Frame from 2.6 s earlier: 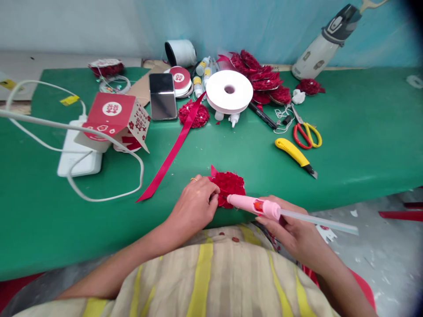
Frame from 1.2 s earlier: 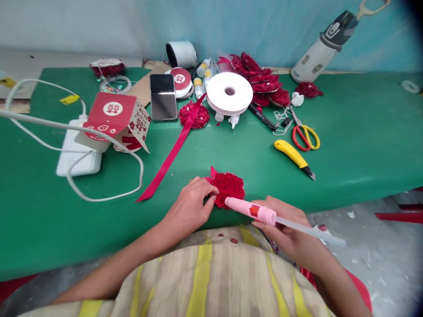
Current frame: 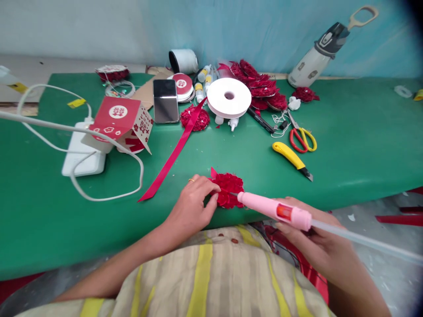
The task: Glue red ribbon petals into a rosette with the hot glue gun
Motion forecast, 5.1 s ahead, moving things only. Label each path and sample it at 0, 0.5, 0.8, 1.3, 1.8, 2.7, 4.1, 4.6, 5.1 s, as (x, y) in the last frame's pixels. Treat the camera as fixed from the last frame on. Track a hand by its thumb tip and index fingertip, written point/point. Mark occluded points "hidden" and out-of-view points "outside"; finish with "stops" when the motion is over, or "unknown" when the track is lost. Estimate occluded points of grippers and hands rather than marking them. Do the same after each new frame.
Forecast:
pink hot glue gun: (278, 210) (396, 214) (319, 175) (270, 150) (251, 147) (254, 147) (256, 146) (256, 146) (253, 148)
left hand: (216, 193)/(221, 195) (208, 191)/(213, 190) (199, 184)/(205, 184) (191, 154)/(196, 155) (195, 147)/(199, 150) (186, 97)/(188, 103) (220, 196)/(221, 196) (217, 192)/(219, 193) (216, 192)/(222, 193)
right hand: (280, 225)/(272, 215) outside/(363, 216) unknown

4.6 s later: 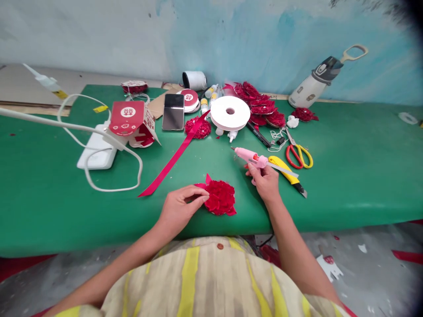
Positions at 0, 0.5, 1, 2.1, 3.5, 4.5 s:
pink hot glue gun: (251, 158) (248, 159) (247, 160) (254, 161) (255, 162) (258, 189)
left hand: (207, 197)/(209, 198) (207, 196)/(212, 198) (204, 194)/(209, 194) (212, 201)/(217, 201) (210, 206)/(213, 201) (202, 208)/(204, 205)
right hand: (250, 166)/(247, 165) (246, 167)/(245, 167) (245, 167)/(245, 167) (251, 172)/(251, 170) (253, 172)/(252, 169) (262, 203)/(257, 203)

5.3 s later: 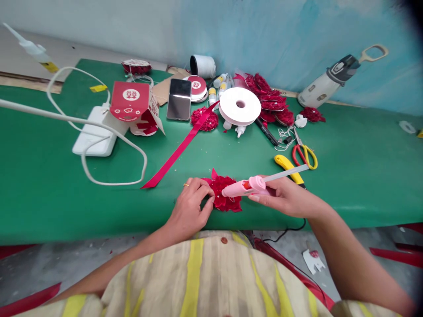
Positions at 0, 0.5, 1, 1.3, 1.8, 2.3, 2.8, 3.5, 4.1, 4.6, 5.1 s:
pink hot glue gun: (245, 188) (247, 188) (245, 189) (248, 189) (251, 189) (250, 194) (250, 197) (250, 196) (250, 196) (252, 201) (251, 201)
right hand: (252, 199)/(256, 202) (254, 200)/(253, 200) (253, 201)/(253, 203) (256, 201)/(249, 197) (258, 199)/(260, 202) (257, 206)/(256, 206) (257, 208)/(260, 212) (256, 208)/(253, 211) (257, 208)/(254, 212) (258, 213)/(261, 219) (258, 212)/(265, 220)

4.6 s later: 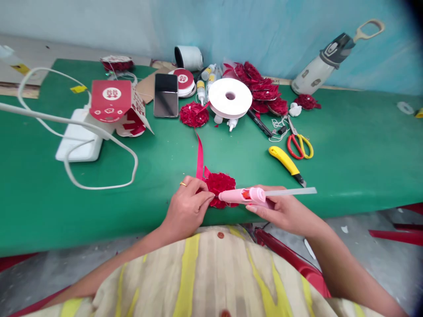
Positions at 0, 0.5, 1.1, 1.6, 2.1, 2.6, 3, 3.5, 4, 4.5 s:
left hand: (212, 196)/(216, 198) (209, 199)/(214, 200) (210, 201)/(217, 201) (210, 203)/(217, 202) (210, 203)/(216, 203) (211, 202)/(217, 201) (211, 201)/(218, 202) (207, 197)/(210, 198) (207, 205)/(213, 196) (208, 202)/(212, 193)
right hand: (250, 207)/(254, 213) (250, 207)/(258, 214) (258, 206)/(268, 214) (253, 210)/(263, 217) (252, 210)/(263, 217) (253, 212)/(257, 215) (251, 212)/(252, 213) (256, 214)/(263, 218) (250, 212)/(247, 211) (256, 213)/(253, 213)

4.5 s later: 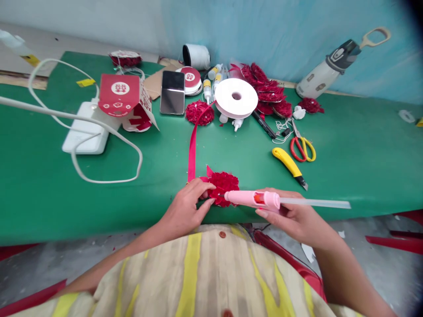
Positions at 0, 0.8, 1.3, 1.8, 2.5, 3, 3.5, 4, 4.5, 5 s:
pink hot glue gun: (254, 199) (252, 201) (255, 201) (252, 200) (252, 201) (262, 201) (306, 196) (274, 178) (254, 200) (251, 204)
left hand: (211, 199)/(216, 190) (203, 192)/(208, 190) (212, 201)/(220, 191) (212, 202)/(221, 193) (213, 202)/(222, 194) (194, 188)/(200, 179) (130, 155)/(138, 148) (211, 140)/(215, 142) (214, 189)/(224, 187) (212, 198)/(226, 187)
right hand: (260, 212)/(258, 212) (257, 214)/(253, 212) (259, 214)/(256, 214) (255, 212)/(255, 213) (256, 214)/(253, 212) (266, 215)/(262, 215) (301, 211)/(293, 206) (275, 188)/(266, 190) (257, 212)/(257, 214) (255, 214)/(257, 219)

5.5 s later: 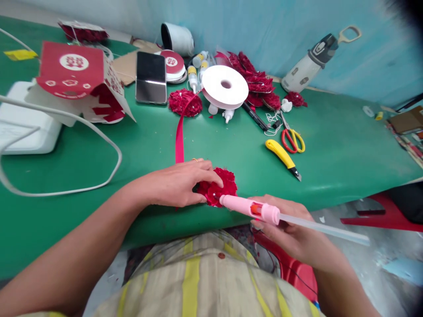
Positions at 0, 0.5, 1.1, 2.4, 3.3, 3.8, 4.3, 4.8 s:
pink hot glue gun: (252, 209) (251, 214) (246, 223) (240, 227) (250, 219) (253, 221) (250, 217) (245, 218)
left hand: (209, 198)/(222, 191) (210, 193)/(212, 197) (211, 192)/(213, 200) (214, 188)/(214, 195) stops
right hand: (257, 224)/(247, 212) (258, 227)/(247, 214) (259, 233)/(245, 215) (248, 237)/(242, 215) (258, 234)/(249, 216) (260, 236)/(252, 218) (256, 230)/(247, 217) (253, 231)/(244, 215)

